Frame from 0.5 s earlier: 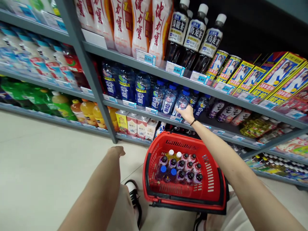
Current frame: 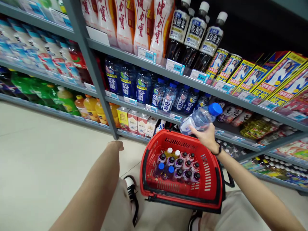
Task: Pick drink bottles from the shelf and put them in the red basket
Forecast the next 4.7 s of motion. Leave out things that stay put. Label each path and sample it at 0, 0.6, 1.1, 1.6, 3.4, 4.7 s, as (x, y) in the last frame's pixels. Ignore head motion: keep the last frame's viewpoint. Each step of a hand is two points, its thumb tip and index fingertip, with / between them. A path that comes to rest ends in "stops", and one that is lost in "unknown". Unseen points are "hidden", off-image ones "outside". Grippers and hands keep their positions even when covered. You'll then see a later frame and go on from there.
clear Mizone bottle with blue cap and pale label: (200, 119) (201, 156) (203, 155) (209, 162) (212, 170) (211, 169)
right hand: (190, 126)/(196, 123) (195, 156)/(195, 152) (199, 155)/(193, 150) (205, 157)/(189, 164) (194, 159)/(186, 175) (198, 158)/(185, 177)

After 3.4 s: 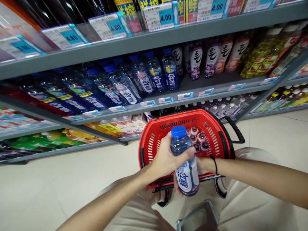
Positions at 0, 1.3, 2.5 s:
clear Mizone bottle with blue cap and pale label: (184, 162) (183, 159) (191, 165)
left hand: (194, 149)/(188, 141) (191, 150)/(183, 137) (199, 164)/(186, 142)
right hand: (171, 148)/(166, 170) (178, 143)/(167, 172) (169, 164)/(169, 191)

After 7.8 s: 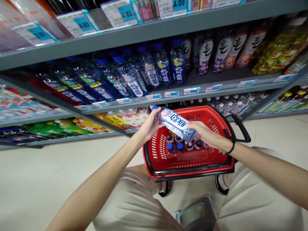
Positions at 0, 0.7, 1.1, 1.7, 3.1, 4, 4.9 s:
clear Mizone bottle with blue cap and pale label: (175, 124) (177, 123) (177, 127) (188, 149) (205, 152) stops
clear Mizone bottle with blue cap and pale label: (129, 78) (129, 78) (129, 78) (129, 78) (129, 78) (130, 78) (170, 122)
left hand: (162, 108)/(166, 111) (149, 106)/(162, 110) (158, 111)/(158, 120) (189, 143)/(184, 139) (209, 156)/(206, 151) (137, 74)/(111, 60) (173, 117)/(161, 107)
right hand: (185, 124)/(179, 128) (191, 135)/(190, 118) (190, 130)/(189, 125) (196, 140)/(199, 138) (192, 137)/(194, 134) (201, 132)/(200, 132) (187, 123)/(185, 135)

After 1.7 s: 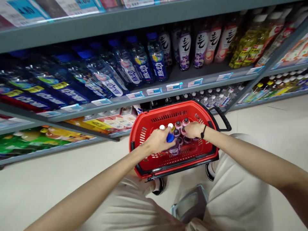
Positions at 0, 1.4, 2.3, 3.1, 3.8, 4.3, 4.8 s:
clear Mizone bottle with blue cap and pale label: (174, 144) (193, 145) stops
clear Mizone bottle with blue cap and pale label: (103, 76) (103, 76) (104, 76) (152, 120) (163, 140) (166, 143) (171, 147)
left hand: (175, 138)/(170, 135) (197, 149)/(195, 145) (111, 71)/(74, 55) (154, 114)/(141, 105) (166, 133)/(158, 118) (172, 139)/(164, 120) (170, 139)/(166, 120)
right hand: (183, 135)/(186, 133) (178, 132)/(180, 129) (187, 127)/(187, 127) (172, 120)/(171, 131) (165, 127)/(153, 145) (166, 130)/(152, 146) (168, 138)/(160, 167)

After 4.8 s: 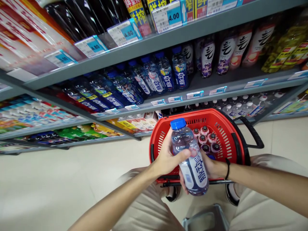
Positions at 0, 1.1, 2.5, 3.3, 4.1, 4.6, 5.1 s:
clear Mizone bottle with blue cap and pale label: (189, 158) (185, 156) (185, 154) stops
left hand: (190, 152)/(186, 131) (193, 153)/(187, 136) (190, 144)/(184, 137) (190, 143)/(184, 136) (190, 143)/(184, 136) (188, 145)/(185, 135) (188, 145)/(184, 137)
right hand: (187, 149)/(177, 177) (186, 144)/(177, 150) (186, 144)/(176, 151) (186, 144)/(177, 151) (186, 144)/(177, 152) (187, 142)/(177, 153) (188, 145)/(178, 152)

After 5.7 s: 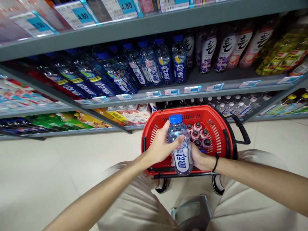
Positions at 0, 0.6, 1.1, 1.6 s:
left hand: (184, 138)/(180, 130) (184, 138)/(180, 129) (184, 144)/(180, 129) (180, 129)/(178, 122)

